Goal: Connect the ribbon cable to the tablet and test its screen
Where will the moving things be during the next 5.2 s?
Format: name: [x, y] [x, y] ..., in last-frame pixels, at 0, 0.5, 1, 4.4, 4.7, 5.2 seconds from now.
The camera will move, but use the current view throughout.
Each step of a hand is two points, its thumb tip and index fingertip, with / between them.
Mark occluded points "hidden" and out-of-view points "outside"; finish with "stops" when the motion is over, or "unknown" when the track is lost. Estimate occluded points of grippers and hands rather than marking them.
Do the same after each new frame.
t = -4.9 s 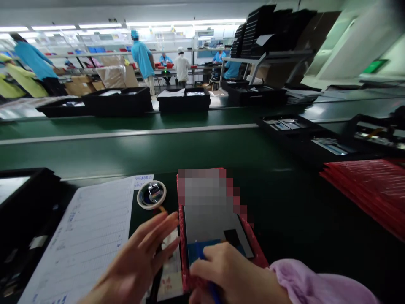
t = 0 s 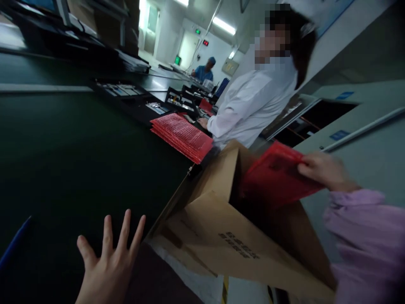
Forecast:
thick stack of red bubble-wrapped screens: [277, 176] [224, 152] [82, 89] [127, 171] stops
thin bundle of red bubble-wrapped screens: hidden hidden hidden [263, 175] [316, 107] hidden
left hand: [124, 250]/[145, 220] [130, 245]/[126, 215] [80, 144]/[58, 116] [139, 232]/[156, 208] [153, 239]/[163, 212] unknown

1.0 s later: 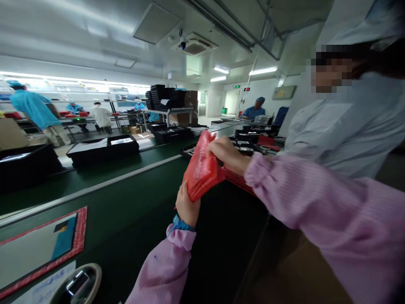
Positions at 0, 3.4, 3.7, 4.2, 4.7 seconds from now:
thick stack of red bubble-wrapped screens: [202, 167] [221, 211] stops
thin bundle of red bubble-wrapped screens: hidden outside outside [195, 165] [221, 204]
left hand: [194, 192]/[188, 179] [234, 274]/[246, 252] [253, 284]/[258, 255] [181, 184]/[182, 177] [202, 192]/[203, 193]
right hand: [201, 144]/[206, 151] outside outside [264, 123]/[273, 124] [251, 213]/[249, 205]

